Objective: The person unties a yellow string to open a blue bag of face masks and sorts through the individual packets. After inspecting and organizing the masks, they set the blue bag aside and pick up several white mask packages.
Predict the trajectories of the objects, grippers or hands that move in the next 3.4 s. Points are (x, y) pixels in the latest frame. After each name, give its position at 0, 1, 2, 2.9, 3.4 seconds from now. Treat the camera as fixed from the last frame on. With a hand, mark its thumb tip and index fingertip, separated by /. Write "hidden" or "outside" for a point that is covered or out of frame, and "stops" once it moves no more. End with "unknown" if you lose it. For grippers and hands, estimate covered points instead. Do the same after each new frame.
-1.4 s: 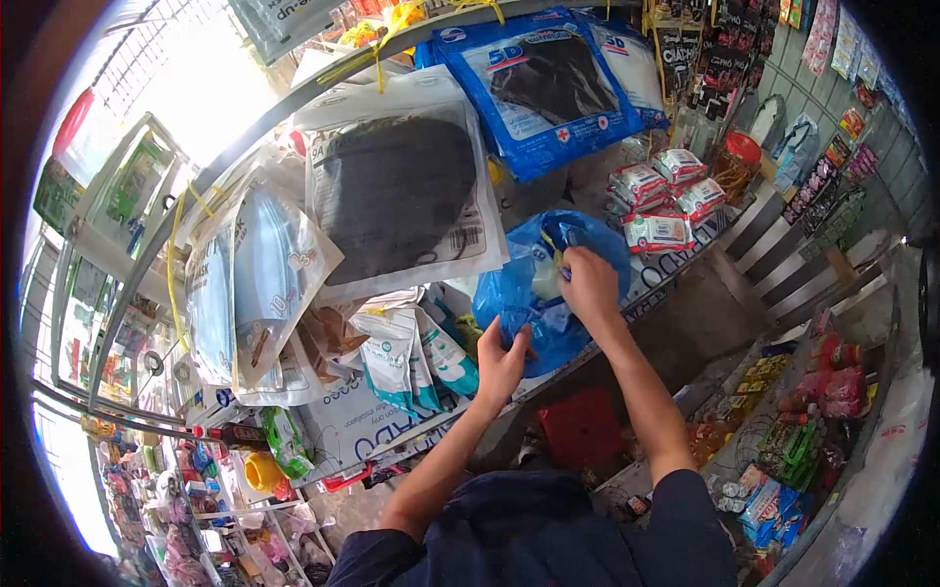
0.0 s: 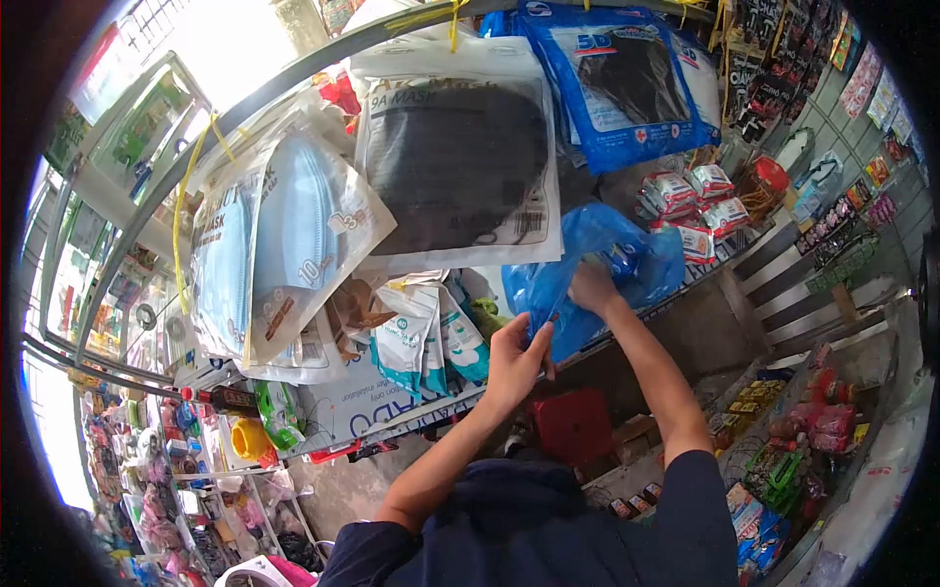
blue plastic bag: (587, 273) (561, 294) stops
bunch of white and teal mask packages: (425, 335) (417, 367) (471, 411) (511, 455) (557, 432)
left hand: (549, 326)/(552, 330) (411, 431)/(412, 418) (407, 454)/(453, 410) (457, 409)/(497, 409) (522, 399)/(533, 392)
right hand: (568, 287)/(567, 278) (411, 298)/(405, 284) (332, 426)/(322, 407) (567, 386)/(548, 369) (589, 435)/(577, 420)

